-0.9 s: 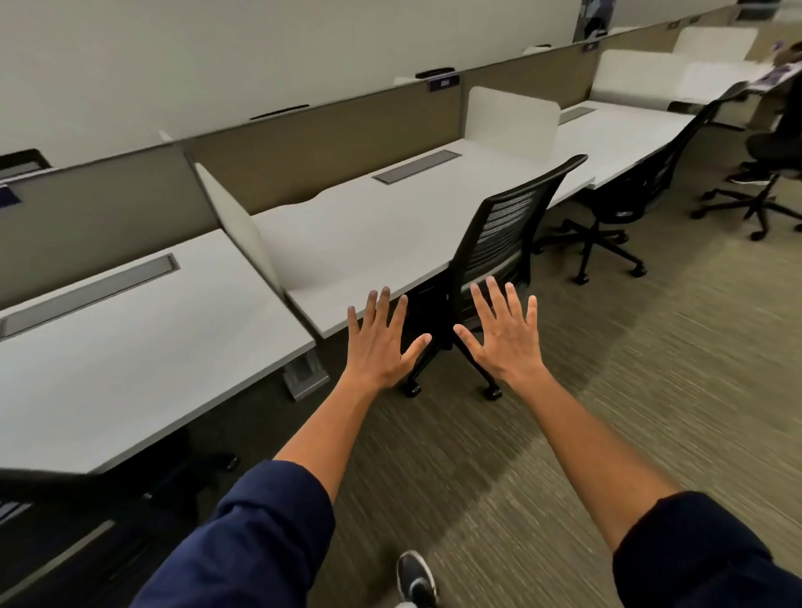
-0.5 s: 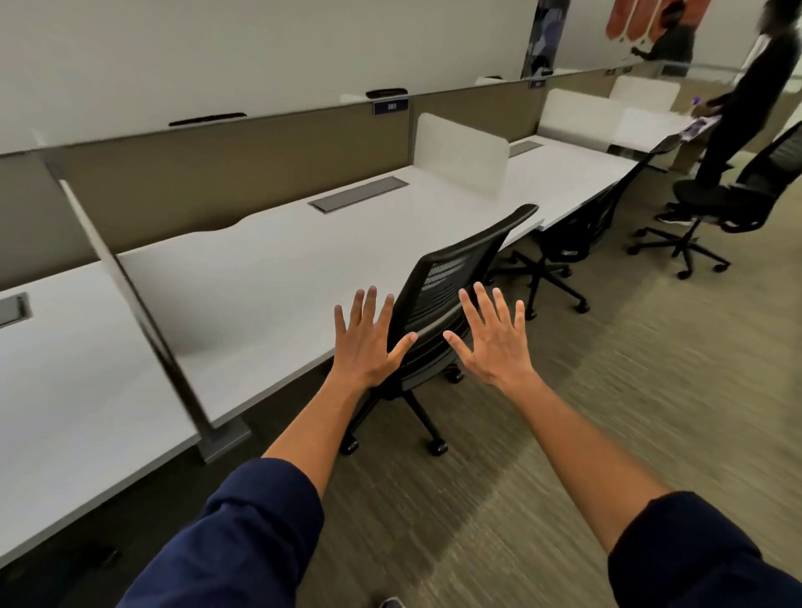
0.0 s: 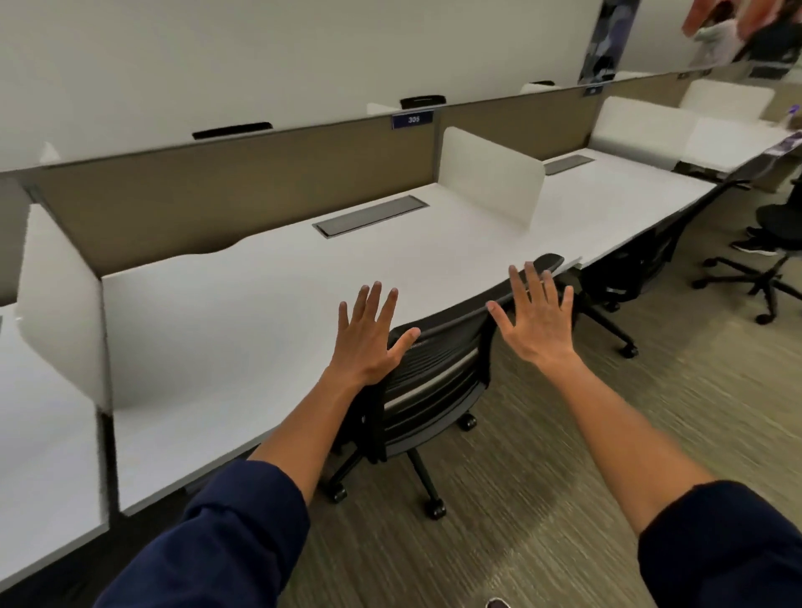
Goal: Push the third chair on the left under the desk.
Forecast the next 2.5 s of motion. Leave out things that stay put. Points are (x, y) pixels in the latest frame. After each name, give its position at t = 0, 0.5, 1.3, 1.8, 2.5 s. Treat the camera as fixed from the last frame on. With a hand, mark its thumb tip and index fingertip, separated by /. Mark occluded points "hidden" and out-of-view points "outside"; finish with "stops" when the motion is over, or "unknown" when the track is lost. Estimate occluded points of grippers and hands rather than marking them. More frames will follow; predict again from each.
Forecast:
black mesh-back office chair: (429, 376) (443, 370) (457, 370) (461, 363) (487, 362)
left hand: (415, 329)/(391, 288) (471, 331)/(427, 329) (456, 348)/(404, 355) (455, 343)/(409, 346) (453, 335)/(397, 302)
right hand: (492, 302)/(516, 266) (512, 272)/(515, 279) (506, 279)/(522, 297) (504, 274)/(513, 292) (473, 297)/(461, 269)

